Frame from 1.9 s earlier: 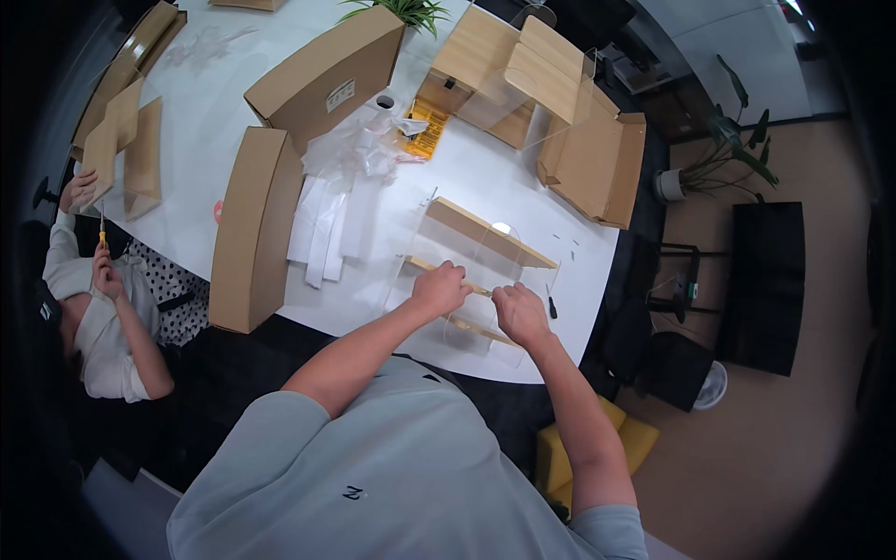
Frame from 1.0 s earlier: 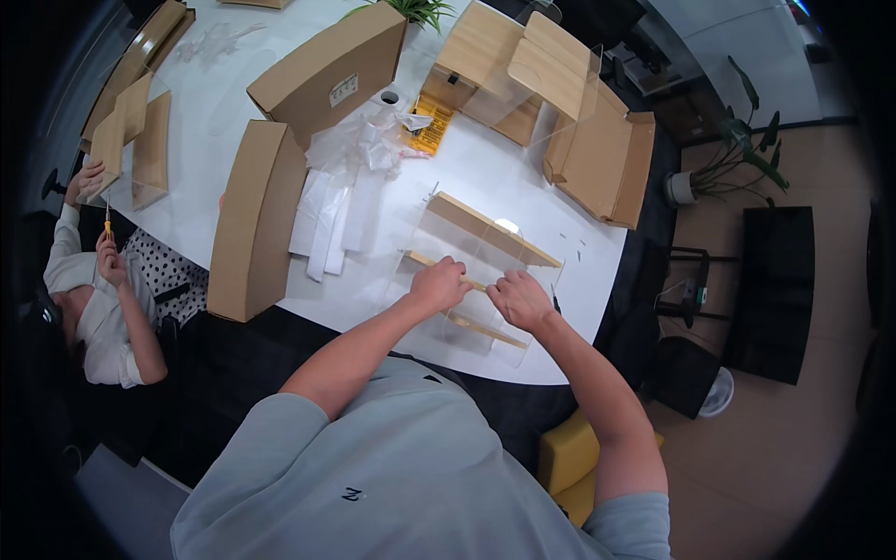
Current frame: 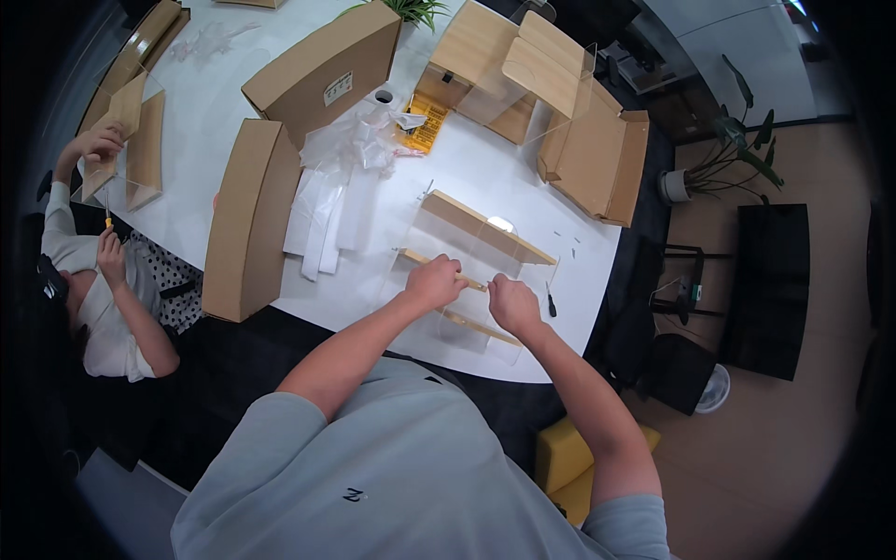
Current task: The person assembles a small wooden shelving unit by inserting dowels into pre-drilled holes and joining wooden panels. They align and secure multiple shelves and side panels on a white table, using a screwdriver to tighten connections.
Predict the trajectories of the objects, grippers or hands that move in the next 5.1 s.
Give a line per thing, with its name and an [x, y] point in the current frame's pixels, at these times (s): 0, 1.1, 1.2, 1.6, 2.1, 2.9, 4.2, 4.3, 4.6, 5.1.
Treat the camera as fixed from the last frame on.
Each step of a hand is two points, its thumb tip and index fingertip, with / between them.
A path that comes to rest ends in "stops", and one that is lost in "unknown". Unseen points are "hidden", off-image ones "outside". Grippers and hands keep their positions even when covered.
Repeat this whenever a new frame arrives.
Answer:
wood and clear acrylic shelf unit: [468, 272] [469, 272] [471, 273] [469, 272] [469, 272] [469, 273] [461, 276] [462, 274] [464, 267] [480, 238]
small metal hex key: [487, 286] [485, 285] [484, 287] [490, 286] [484, 286] [481, 287] [520, 313] stops
left hand: [464, 285]/[455, 274] [465, 285]/[457, 274] [465, 285]/[457, 274] [464, 285]/[455, 274] [464, 285]/[456, 274] [464, 284]/[455, 274] [441, 312]/[439, 311] [439, 311]/[439, 311] [445, 301]/[446, 304] [466, 270]/[464, 272]
right hand: [492, 288]/[498, 294] [487, 294]/[494, 298] [484, 293]/[490, 296] [496, 290]/[501, 293] [492, 292]/[497, 293] [482, 290]/[483, 299] [538, 306]/[546, 303] [540, 307]/[549, 304] [538, 306]/[543, 305] [556, 307]/[555, 305]

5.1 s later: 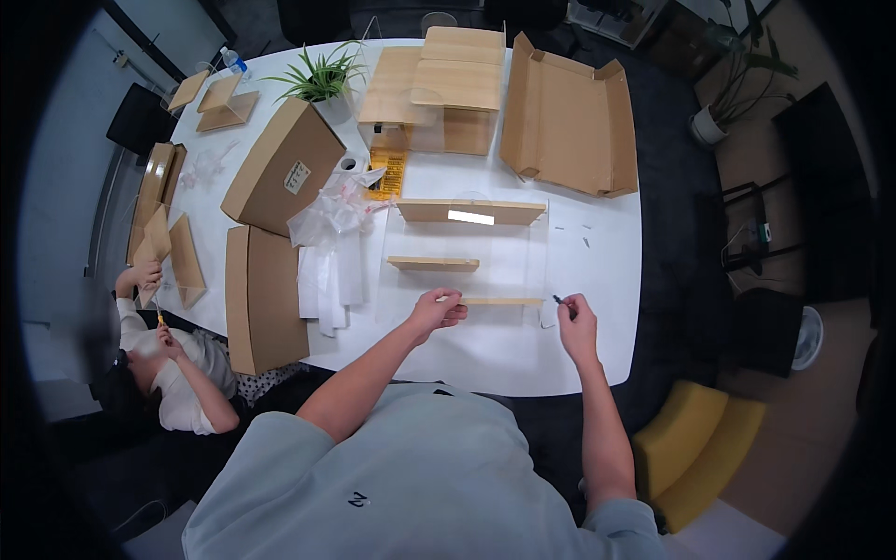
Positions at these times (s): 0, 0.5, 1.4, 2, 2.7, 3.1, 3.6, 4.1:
black-handled screwdriver: [563, 304] [476, 304] [472, 300] [476, 299] [478, 300] [482, 300] stops
left hand: [458, 295]/[461, 297] [469, 303]/[473, 299] [436, 294]/[438, 256] stops
right hand: [562, 307]/[564, 305] [489, 312]/[491, 306] [486, 310]/[484, 305] [487, 311]/[492, 310] [488, 316]/[496, 316] [489, 307]/[490, 305] stops

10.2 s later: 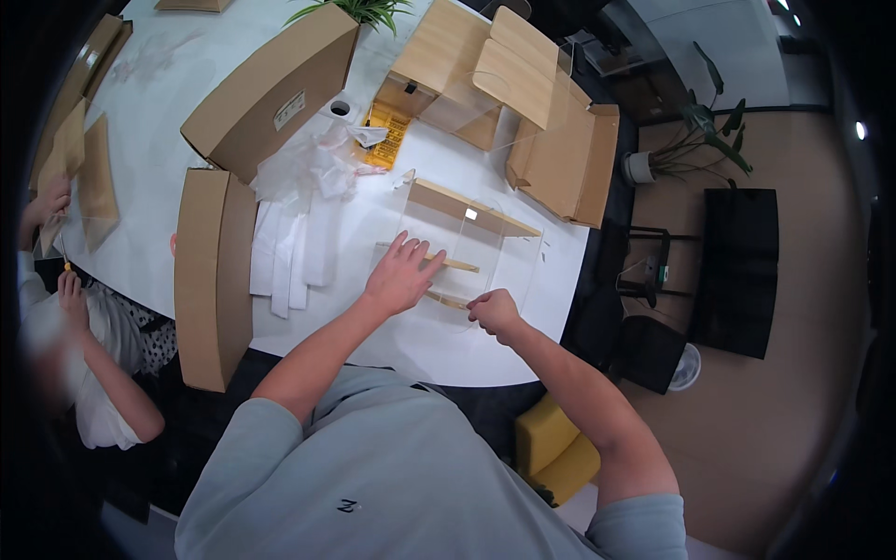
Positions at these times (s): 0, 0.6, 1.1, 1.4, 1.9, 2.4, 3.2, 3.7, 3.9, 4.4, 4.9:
black-handled screwdriver: [472, 307] [468, 304] [466, 304] [470, 303] [464, 307] [471, 304] [507, 305] [513, 318] stops
small metal hex key: hidden hidden hidden hidden hidden hidden [478, 314] [476, 315] [479, 314] [521, 313] [482, 273]
left hand: [426, 284]/[441, 252] [425, 284]/[441, 252] [425, 283]/[441, 252] [426, 282]/[441, 251] [425, 283]/[441, 251] [420, 282]/[439, 253] [400, 256]/[399, 250] [402, 257]/[400, 251] [412, 261]/[423, 245] [435, 267]/[426, 249] [449, 269]/[447, 259]
right hand: [473, 316]/[467, 311] [474, 319]/[475, 318] [475, 319]/[477, 319] [476, 313]/[474, 311] [473, 324]/[475, 324] [470, 311]/[469, 309] [499, 311]/[498, 306] [478, 325]/[483, 321] [481, 322]/[485, 322] [532, 313]/[529, 315] [493, 280]/[496, 284]

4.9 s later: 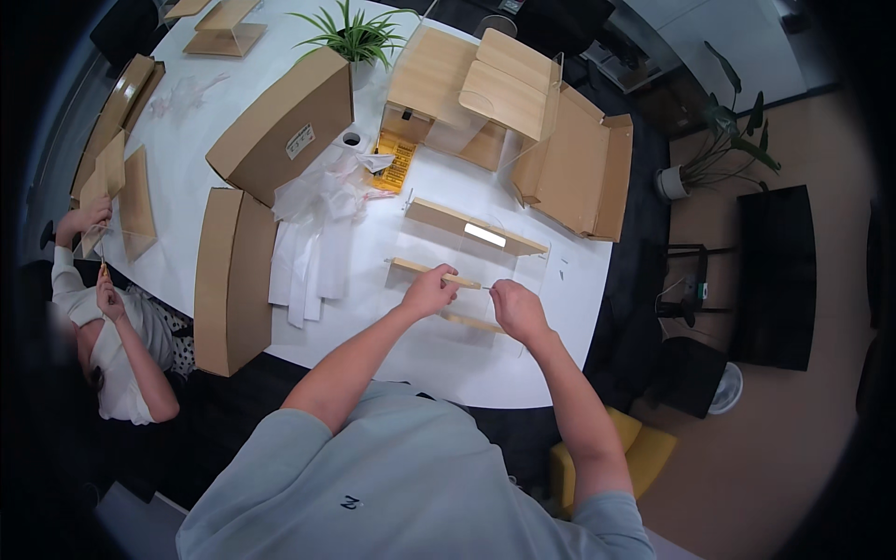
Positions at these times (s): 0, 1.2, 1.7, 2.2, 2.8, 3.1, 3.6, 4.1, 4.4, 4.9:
small metal hex key: [486, 288] [479, 287] [486, 281] [481, 286] [479, 286] [476, 286] [473, 285] [518, 249] [508, 231] [500, 231]
left hand: [456, 286]/[455, 276] [457, 288]/[458, 279] [459, 288]/[460, 281] [458, 288]/[459, 280] [458, 288]/[459, 280] [456, 290]/[458, 282] [459, 285]/[460, 278] [457, 265]/[454, 250] [471, 233]/[463, 218] [472, 236]/[477, 230]
right hand: [494, 293]/[498, 298] [484, 293]/[491, 293] [487, 283]/[495, 290] [489, 291]/[493, 291] [484, 290]/[497, 289] [485, 290]/[494, 292] [474, 284]/[480, 289] [519, 246]/[521, 252] [511, 231]/[514, 236] [503, 230]/[506, 233]

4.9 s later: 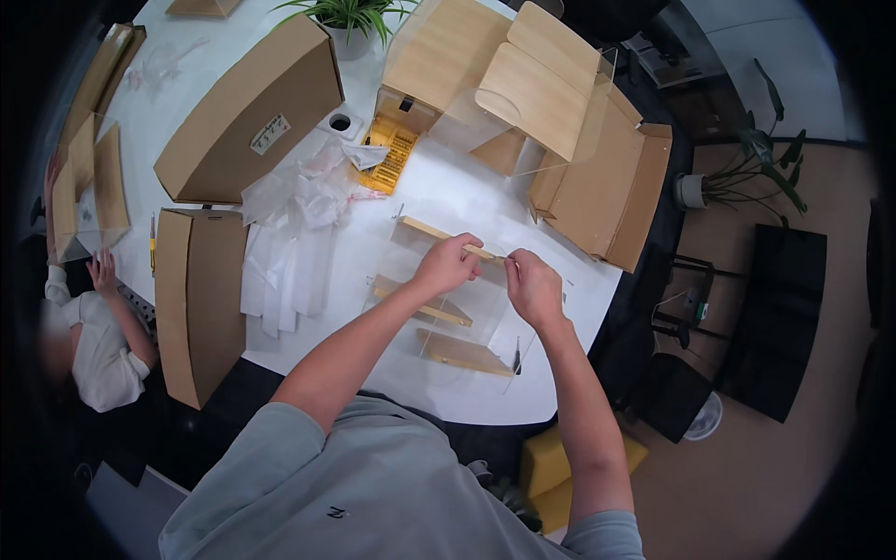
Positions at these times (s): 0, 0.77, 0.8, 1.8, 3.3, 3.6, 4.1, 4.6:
wood and clear acrylic shelf unit: [448, 294] [451, 293] [451, 294] [460, 295] [459, 295] [463, 299] [467, 298] [453, 301]
small metal hex key: [505, 259] [502, 260] [502, 260] [501, 261] [505, 263] [504, 271] [557, 297] [528, 350]
left hand: [473, 258]/[479, 248] [474, 258]/[481, 250] [474, 259]/[481, 250] [473, 261]/[477, 248] [474, 252]/[459, 249] [475, 256]/[461, 253] [468, 246]/[455, 244] [413, 289]/[412, 270]
right hand: [510, 263]/[513, 265] [512, 267]/[515, 270] [511, 267]/[515, 270] [505, 262]/[507, 272] [510, 267]/[511, 275] [512, 267]/[502, 271] [558, 301]/[553, 306] [527, 351]/[524, 352]

